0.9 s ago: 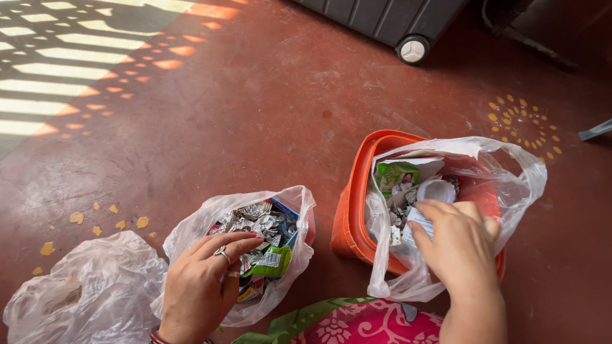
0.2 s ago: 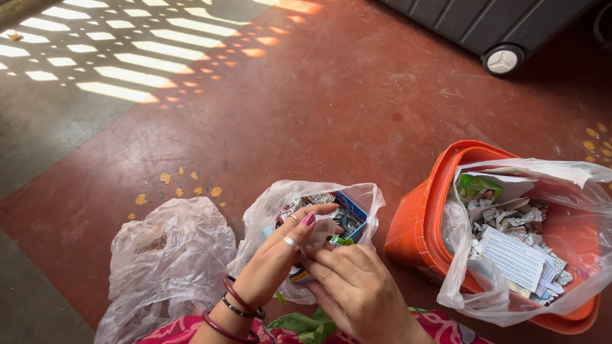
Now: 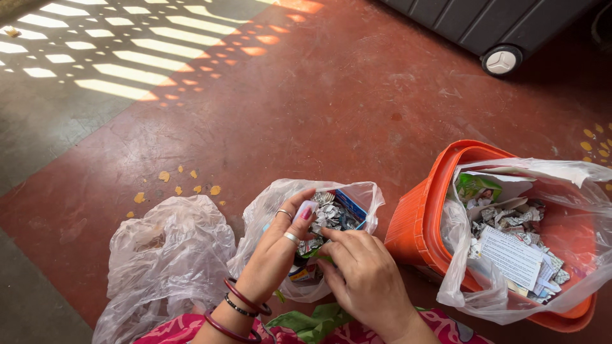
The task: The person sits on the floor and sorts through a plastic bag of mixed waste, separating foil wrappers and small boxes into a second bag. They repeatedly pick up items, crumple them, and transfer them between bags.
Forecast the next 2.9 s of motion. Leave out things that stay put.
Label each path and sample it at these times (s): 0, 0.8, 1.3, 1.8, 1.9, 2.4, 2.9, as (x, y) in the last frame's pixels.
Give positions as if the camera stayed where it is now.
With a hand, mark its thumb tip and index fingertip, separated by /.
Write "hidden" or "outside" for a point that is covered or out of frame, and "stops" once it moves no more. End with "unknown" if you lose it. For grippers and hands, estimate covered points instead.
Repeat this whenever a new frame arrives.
small translucent plastic cup: (306, 211) (340, 228) (335, 224) (335, 224) (335, 224) hidden hidden
folded white printed paper: (511, 258) (511, 258) (511, 258) (502, 251) (508, 252) (370, 237) (331, 223)
left hand: (307, 211)/(319, 191) (288, 201)/(308, 195) (283, 208)/(314, 208) (284, 213)/(312, 202) (286, 212)/(313, 202) (332, 258)/(340, 217) (323, 249)/(334, 224)
right hand: (322, 266)/(324, 250) (310, 276)/(319, 242) (344, 258)/(352, 236) (499, 269)/(542, 232) (509, 263)/(545, 235) (391, 253)/(421, 228) (334, 245)/(348, 225)

